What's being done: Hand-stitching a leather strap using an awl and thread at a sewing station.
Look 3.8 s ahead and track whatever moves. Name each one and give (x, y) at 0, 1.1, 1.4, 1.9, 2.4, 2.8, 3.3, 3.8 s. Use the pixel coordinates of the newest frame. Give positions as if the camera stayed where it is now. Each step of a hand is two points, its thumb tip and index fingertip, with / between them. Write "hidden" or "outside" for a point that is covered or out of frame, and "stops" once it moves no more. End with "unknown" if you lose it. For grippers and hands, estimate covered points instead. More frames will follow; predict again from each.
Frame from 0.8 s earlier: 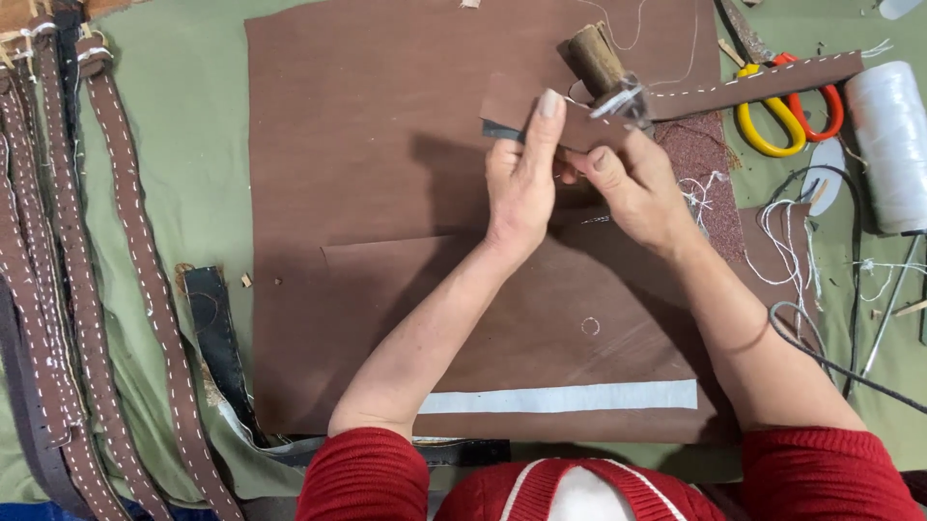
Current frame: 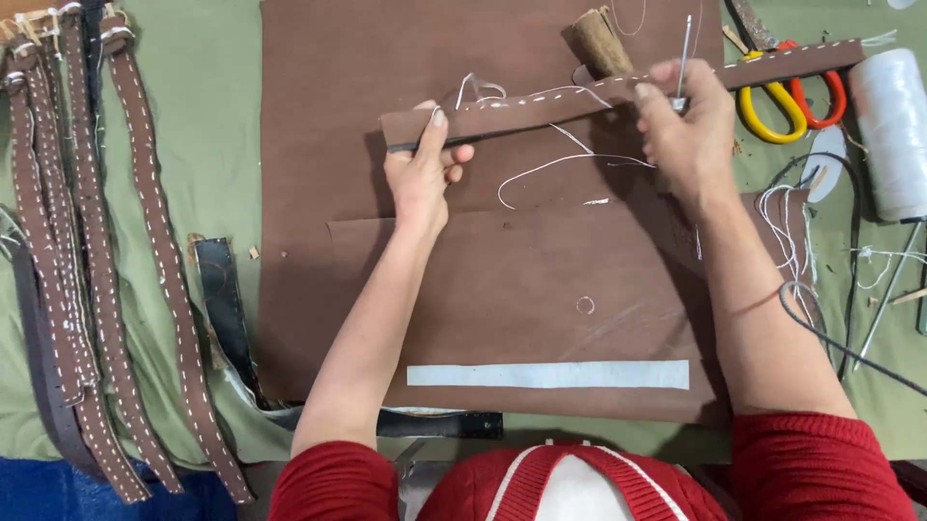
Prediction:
brown leather strap with white stitching: (623, 93) (662, 106) (619, 113) (587, 127) (629, 102) (613, 109) (607, 111) (605, 113)
wooden-handled awl: (679, 98) (768, 76) (661, 96) (624, 78) (553, 85) (556, 89) (547, 101) (544, 104)
left hand: (440, 111)/(434, 108) (488, 162)/(490, 149) (472, 147)/(463, 162) (471, 157)/(464, 165) (468, 162)/(467, 162) stops
right hand: (641, 89)/(650, 81) (746, 50)/(753, 54) (653, 97)/(685, 41) (624, 103)/(585, 60) (510, 112)/(518, 126) (514, 104)/(508, 124) (507, 105)/(500, 131) (497, 115)/(496, 137)

